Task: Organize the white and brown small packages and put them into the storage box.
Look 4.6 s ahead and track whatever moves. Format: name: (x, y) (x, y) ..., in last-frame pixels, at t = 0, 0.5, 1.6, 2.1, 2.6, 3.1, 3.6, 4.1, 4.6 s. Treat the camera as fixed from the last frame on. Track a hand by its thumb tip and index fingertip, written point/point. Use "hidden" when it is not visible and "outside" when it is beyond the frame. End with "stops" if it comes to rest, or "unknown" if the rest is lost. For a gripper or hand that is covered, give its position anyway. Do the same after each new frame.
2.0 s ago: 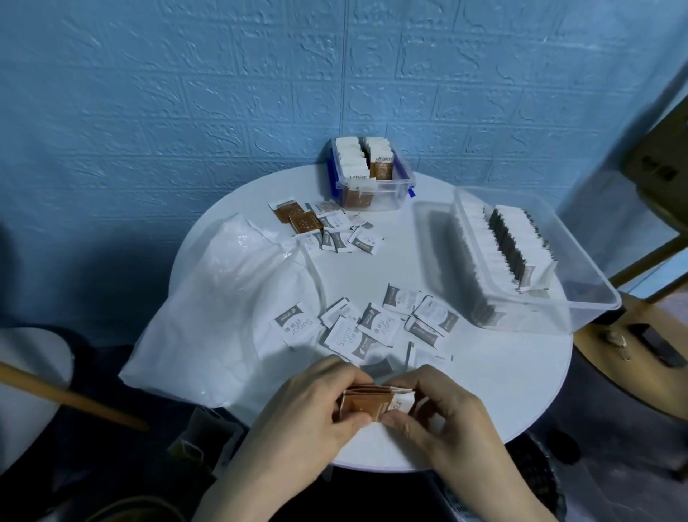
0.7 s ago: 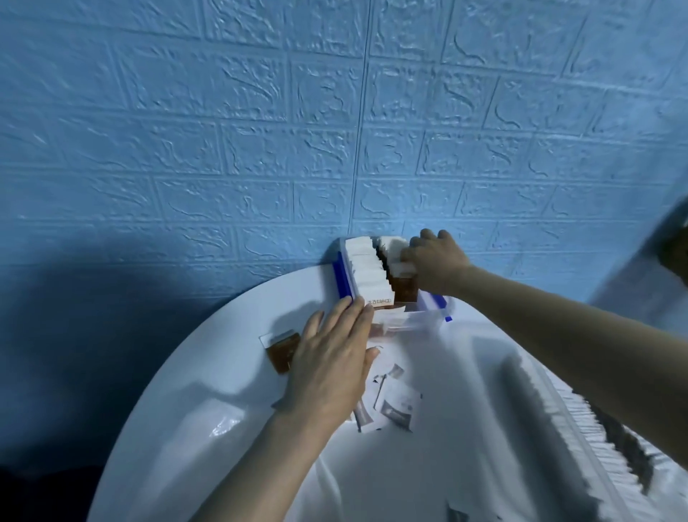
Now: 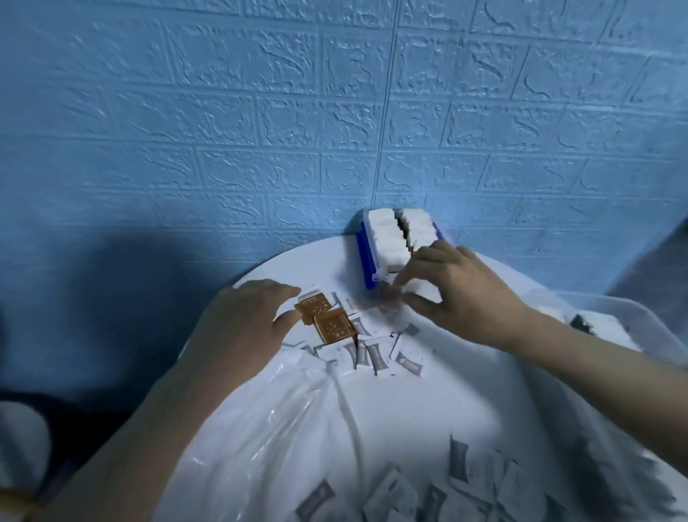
left hand: (300, 301)/(303, 282) outside/(340, 502) (341, 506)/(354, 518) outside outside outside outside outside outside
right hand: (401, 296)/(398, 289) outside/(460, 488) outside outside outside outside outside outside/(392, 457) outside/(372, 467)

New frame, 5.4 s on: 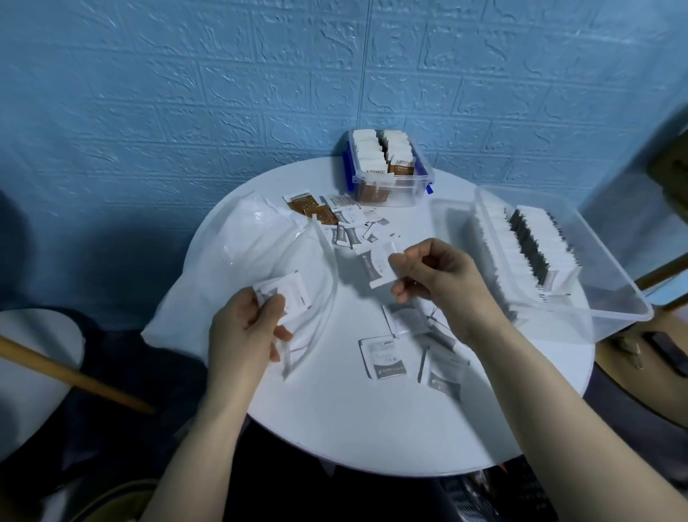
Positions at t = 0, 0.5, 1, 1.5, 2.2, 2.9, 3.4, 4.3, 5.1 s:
stack of white sugar packets: (283, 297) (338, 350) (329, 348) (358, 360) (355, 354) (365, 360) (364, 358) (352, 362) (395, 363)
white sugar packet: (380, 262) (343, 350) hidden hidden hidden hidden hidden hidden hidden
white sugar packet: (383, 357) (387, 348) (390, 339) (374, 369) hidden hidden hidden hidden hidden
white sugar packet: (444, 373) (444, 373) (444, 373) (446, 370) (447, 367) (378, 361) hidden hidden hidden
white sugar packet: hidden hidden hidden (407, 316) (407, 316) (407, 316) (419, 317) (398, 363) hidden
left hand: (279, 299)/(278, 309) (344, 354)/(345, 346) (335, 353)/(338, 338) (366, 366)/(368, 347) (357, 360)/(369, 337) (372, 368)/(374, 345) (369, 359)/(375, 343) (363, 354)/(369, 346) (402, 378)/(395, 346)
right hand: (392, 261)/(405, 263) (361, 355)/(378, 357) (378, 338)/(393, 335) (392, 374)/(412, 380) (435, 383)/(451, 354) (412, 338)/(420, 348) (406, 326)/(421, 317) (417, 349)/(431, 355) (426, 370)/(413, 330)

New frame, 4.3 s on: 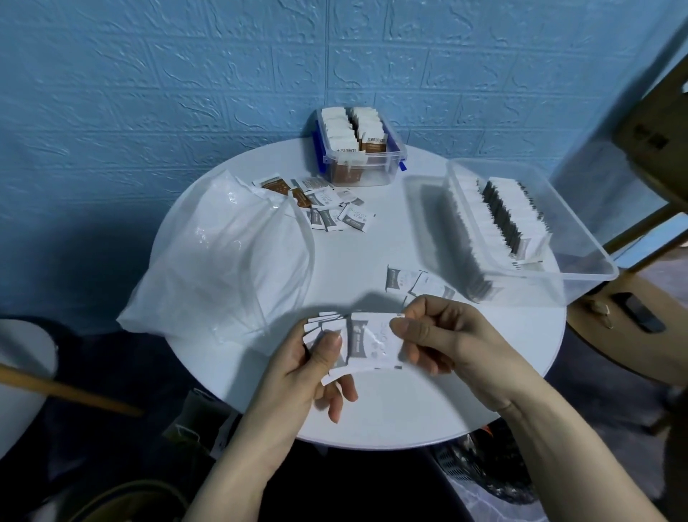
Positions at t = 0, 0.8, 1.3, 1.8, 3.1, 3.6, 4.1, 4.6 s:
stack of white sugar packets: (331, 344) (373, 341) (367, 348) (382, 345) (520, 291) (559, 237) (532, 248) (532, 255)
left hand: (340, 335)/(348, 327) (381, 355)/(373, 325) (369, 361)/(360, 333) (379, 370)/(374, 321) (509, 311)/(510, 296) (524, 254)/(502, 232) (513, 261)/(501, 254) (510, 263)/(499, 255)
right hand: (394, 325)/(409, 330) (403, 345)/(389, 307) (373, 358)/(371, 335) (384, 360)/(385, 319) (527, 316)/(525, 292) (548, 252)/(562, 231) (527, 251)/(538, 234) (526, 250)/(537, 229)

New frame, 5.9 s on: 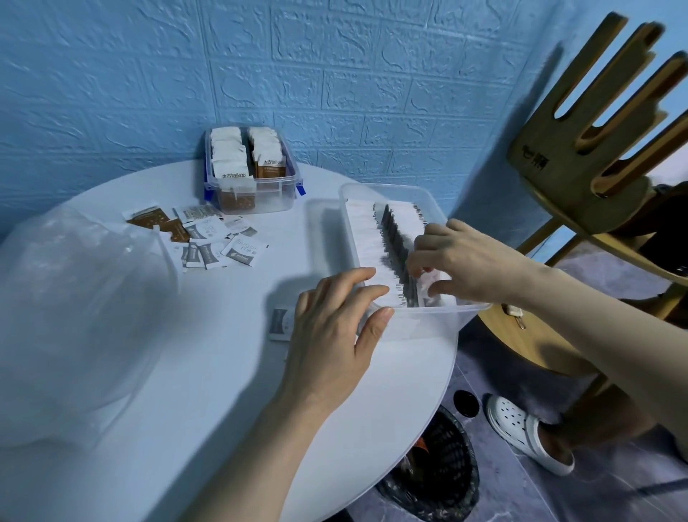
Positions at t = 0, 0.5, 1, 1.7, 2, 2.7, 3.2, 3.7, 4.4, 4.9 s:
white sugar packet: hidden hidden hidden hidden hidden hidden hidden (320, 332) (290, 374) (299, 372)
left hand: (385, 303)/(383, 291) (386, 304)/(384, 291) (386, 304)/(384, 291) (384, 304)/(384, 291) (385, 306)/(384, 291) (385, 307)/(384, 292) (385, 309)/(385, 293) (283, 357)/(281, 328) (239, 445)/(254, 411) (253, 397)/(219, 370)
right hand: (426, 294)/(413, 272) (427, 294)/(396, 274) (422, 264)/(434, 270) (426, 302)/(410, 266) (432, 300)/(409, 267) (439, 299)/(417, 277) (416, 285)/(388, 258) (402, 298)/(387, 265) (290, 437)/(280, 401) (275, 404)/(301, 343)

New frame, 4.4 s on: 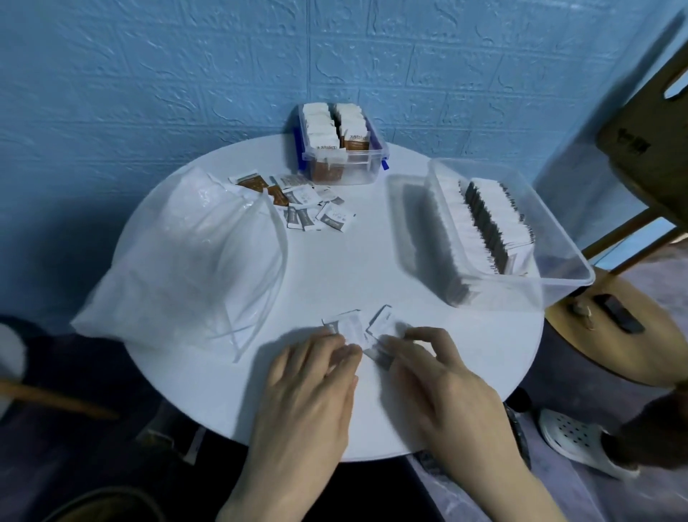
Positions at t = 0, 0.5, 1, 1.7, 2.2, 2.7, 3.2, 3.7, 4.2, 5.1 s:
small stack of white sugar packets: (346, 328) (344, 334) (334, 332) (353, 341) (327, 324) (324, 318) (286, 229) (211, 247) (203, 238) (310, 321)
white sugar packet: (387, 325) (388, 327) (414, 328) (356, 338) hidden hidden hidden hidden hidden hidden
white sugar packet: (393, 329) (393, 329) (393, 329) (389, 336) (386, 340) (390, 325) (300, 230) hidden hidden hidden
pile of white and brown packets: (299, 201) (299, 201) (299, 201) (299, 201) (299, 201) (299, 201) (299, 201) (262, 194) (290, 234) (335, 275)
left hand: (349, 375)/(356, 352) (354, 340)/(325, 314) (329, 334)/(325, 313) (329, 330)/(347, 319) (328, 333)/(323, 306) (320, 326)/(318, 299) (284, 235)/(283, 208) (205, 250)/(205, 229) (202, 242)/(195, 223) (302, 325)/(301, 300)
right hand: (394, 374)/(381, 346) (372, 349)/(393, 301) (393, 319)/(401, 297) (374, 324)/(388, 337) (367, 360)/(396, 320) (385, 330)/(393, 321) (325, 255)/(335, 261) (253, 197)/(245, 167) (259, 238)/(259, 222) (375, 352)/(389, 293)

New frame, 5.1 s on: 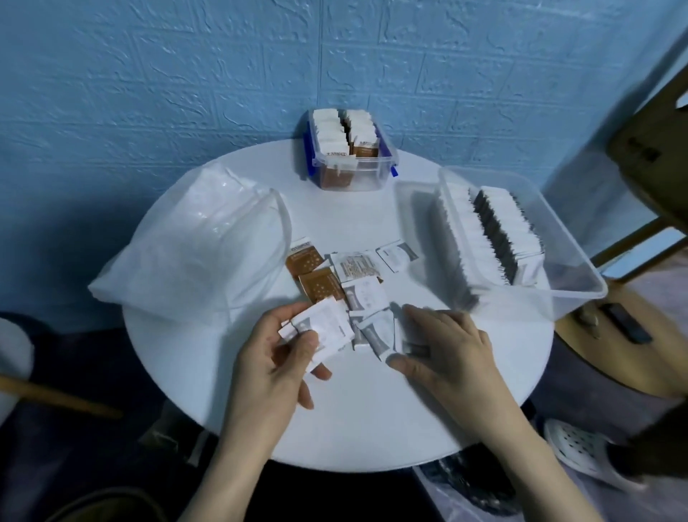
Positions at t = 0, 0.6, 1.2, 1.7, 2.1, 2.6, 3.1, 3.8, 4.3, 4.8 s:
small stack of white sugar packets: (319, 329) (324, 344) (322, 345) (342, 356) (345, 377) (327, 356) (323, 351) (320, 351) (337, 377) (338, 379)
white sugar packet: (411, 339) (439, 349) (377, 353) (361, 357) hidden hidden hidden hidden hidden hidden
white sugar packet: (377, 332) (377, 332) (377, 332) (377, 332) (377, 332) (377, 332) (400, 316) (328, 352) hidden hidden
left hand: (311, 333)/(311, 308) (315, 347)/(314, 320) (318, 348)/(315, 321) (333, 366)/(328, 326) (328, 378)/(339, 350) (330, 369)/(325, 345) (324, 371)/(320, 329) (319, 373)/(317, 335) (341, 401)/(343, 351) (341, 393)/(332, 361)
right hand: (384, 362)/(398, 302) (424, 342)/(419, 337) (386, 353)/(392, 359) (359, 362)/(379, 355) (349, 393)/(367, 380) (367, 367)/(393, 326) (406, 321)/(415, 337) (333, 383)/(342, 359) (334, 399)/(345, 356) (342, 388)/(348, 375)

